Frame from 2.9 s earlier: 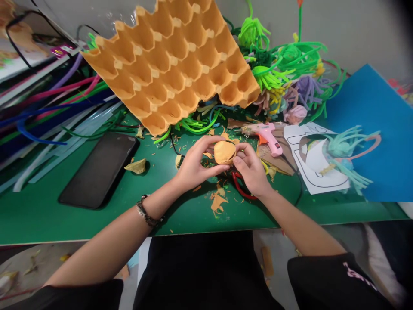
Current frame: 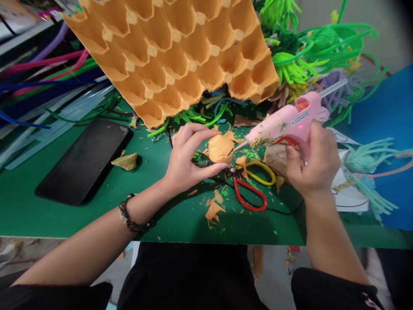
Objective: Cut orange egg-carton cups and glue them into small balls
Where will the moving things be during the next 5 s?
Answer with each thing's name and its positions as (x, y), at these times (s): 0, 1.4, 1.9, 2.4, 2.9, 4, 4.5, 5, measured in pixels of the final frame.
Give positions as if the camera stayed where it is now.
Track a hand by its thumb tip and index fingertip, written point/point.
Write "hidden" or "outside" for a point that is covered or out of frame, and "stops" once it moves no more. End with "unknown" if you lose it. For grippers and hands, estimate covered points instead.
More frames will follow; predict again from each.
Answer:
orange egg-carton cup: (223, 158) (228, 167) (229, 172) (226, 168) (240, 182) (238, 177) (227, 155) (201, 129)
orange egg-carton cup: (219, 146) (223, 153) (224, 157) (223, 153) (238, 166) (238, 164) (234, 147) hidden
pink hot glue gun: (292, 123) (300, 121) (294, 121) (277, 138) (285, 147) stops
left hand: (229, 166)/(222, 136) (226, 177)/(229, 136) (228, 186)/(232, 139) (224, 178)/(233, 142) (237, 193)/(247, 157) (243, 192)/(242, 158) (230, 165)/(229, 143) (189, 120)/(208, 124)
right hand: (286, 148)/(303, 115) (291, 149)/(314, 114) (286, 146)/(306, 117) (273, 147)/(284, 134) (237, 195)/(241, 155) (240, 187)/(240, 154) (266, 158)/(260, 147) (251, 187)/(247, 173)

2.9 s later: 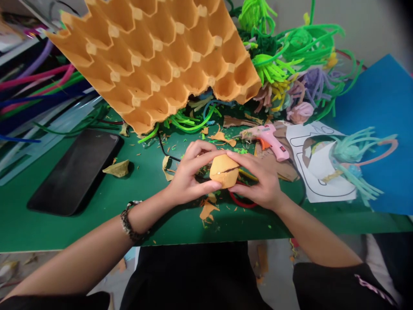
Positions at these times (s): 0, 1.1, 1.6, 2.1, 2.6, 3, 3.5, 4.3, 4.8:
orange egg-carton cup: (226, 178) (225, 175) (214, 154) (187, 132) (174, 126) (194, 139) (199, 147) (197, 155) (195, 151)
orange egg-carton cup: (223, 164) (224, 162) (220, 146) hidden hidden hidden hidden hidden hidden
red and yellow handled scissors: (240, 184) (240, 184) (240, 184) (233, 176) (267, 156) (225, 167) (229, 174) stops
left hand: (223, 189)/(232, 154) (231, 188)/(228, 156) (216, 164)/(216, 142) (173, 123)/(194, 126) (156, 115)/(188, 127) (182, 138)/(198, 133) (198, 153)/(206, 136) (202, 161)/(208, 145) (193, 152)/(207, 142)
right hand: (225, 192)/(223, 153) (228, 184)/(224, 152) (251, 154)/(246, 144) (243, 184)/(238, 170) (254, 153)/(259, 149) (212, 175)/(232, 164) (213, 187)/(238, 175) (215, 190)/(237, 171) (218, 179)/(239, 174)

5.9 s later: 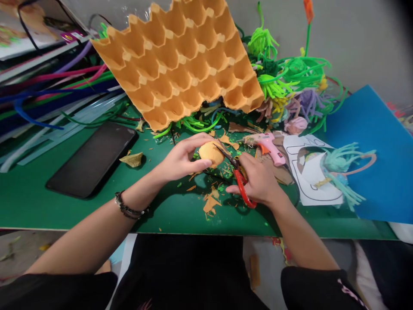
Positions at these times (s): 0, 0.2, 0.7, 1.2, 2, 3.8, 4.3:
orange egg-carton cup: (210, 156) (209, 154) (206, 157) (209, 148) (211, 152) (200, 133) (200, 134)
red and yellow handled scissors: (237, 170) (237, 170) (235, 170) (237, 169) (236, 171) hidden (262, 148)
left hand: (215, 164)/(223, 153) (214, 160)/(220, 153) (212, 163)/(217, 153) (208, 145)/(219, 146) (213, 155)/(223, 149) (207, 139)/(203, 123) (204, 141)/(198, 115)

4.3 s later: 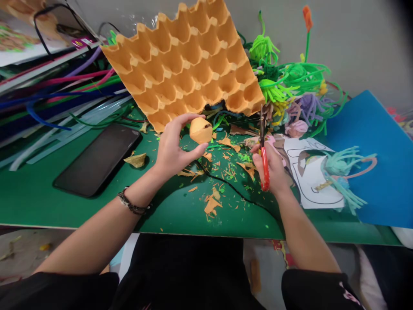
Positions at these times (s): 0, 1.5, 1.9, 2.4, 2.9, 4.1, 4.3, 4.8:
orange egg-carton cup: (203, 136) (216, 156) (220, 157) (226, 168) stops
orange egg-carton cup: (199, 126) (214, 146) (217, 147) (224, 160) (226, 164) (225, 163) (225, 158) (228, 158)
red and yellow handled scissors: (263, 150) (234, 166) (234, 171) (239, 172) stops
left hand: (206, 143)/(201, 117) (220, 165)/(219, 139) (222, 165)/(221, 138) (229, 174)/(230, 153) (232, 176)/(234, 157) (230, 176)/(232, 156) (227, 173)/(231, 152) (229, 177)/(238, 151)
right hand: (249, 154)/(253, 156) (235, 171)/(240, 164) (233, 174)/(239, 167) (239, 164)/(236, 160) (237, 166)/(236, 165) (241, 166)/(240, 167) (247, 162)/(244, 164) (226, 181)/(233, 148)

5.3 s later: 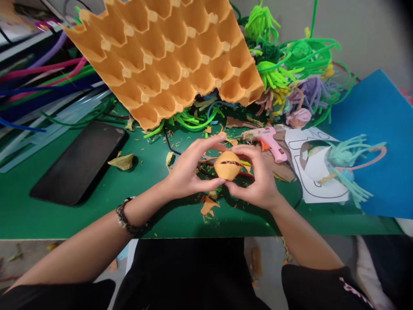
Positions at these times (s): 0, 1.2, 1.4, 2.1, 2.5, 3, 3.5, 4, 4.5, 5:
orange egg-carton cup: (227, 171) (228, 164) (227, 157) (220, 162) (219, 161) (217, 155) (210, 145) (210, 139) stops
orange egg-carton cup: (228, 158) (234, 154) (238, 151) (235, 162) (235, 162) (240, 159) (255, 151) (226, 155) (226, 155) (235, 161)
left hand: (228, 181)/(229, 137) (223, 174)/(222, 125) (221, 161)/(216, 128) (228, 179)/(226, 152) (226, 178)/(225, 153) (218, 167)/(219, 148) (205, 150)/(211, 141) (207, 145)/(209, 134) stops
right hand: (224, 180)/(230, 153) (228, 178)/(230, 145) (235, 170)/(238, 145) (227, 176)/(229, 151) (230, 175)/(233, 151) (244, 172)/(242, 146) (260, 165)/(260, 138) (250, 150)/(250, 142) (218, 183)/(231, 141) (227, 176)/(234, 150)

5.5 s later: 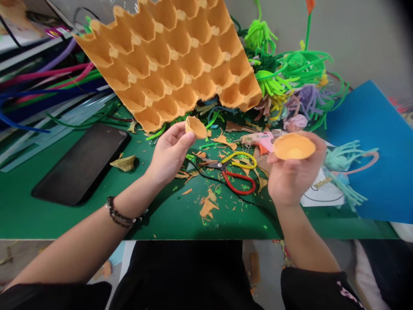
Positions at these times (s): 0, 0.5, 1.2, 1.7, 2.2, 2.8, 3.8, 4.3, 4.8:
orange egg-carton cup: (196, 128) (222, 163) (217, 156) (219, 162) (218, 162) (220, 163) (219, 159) (216, 154) (219, 160)
orange egg-carton cup: (294, 147) (237, 161) (236, 160) (231, 165) (231, 164) (235, 163) (242, 158) (239, 158) (233, 161)
left hand: (195, 133)/(198, 127) (225, 180)/(227, 154) (221, 171)/(220, 147) (223, 177)/(224, 154) (224, 178)/(224, 155) (225, 179)/(225, 155) (223, 175)/(223, 148) (221, 170)/(220, 144) (223, 176)/(223, 150)
right hand: (287, 161)/(293, 135) (228, 175)/(232, 154) (232, 175)/(229, 172) (232, 173)/(228, 161) (230, 173)/(226, 158) (229, 176)/(232, 155) (236, 172)/(243, 146) (238, 169)/(240, 149) (226, 177)/(234, 154)

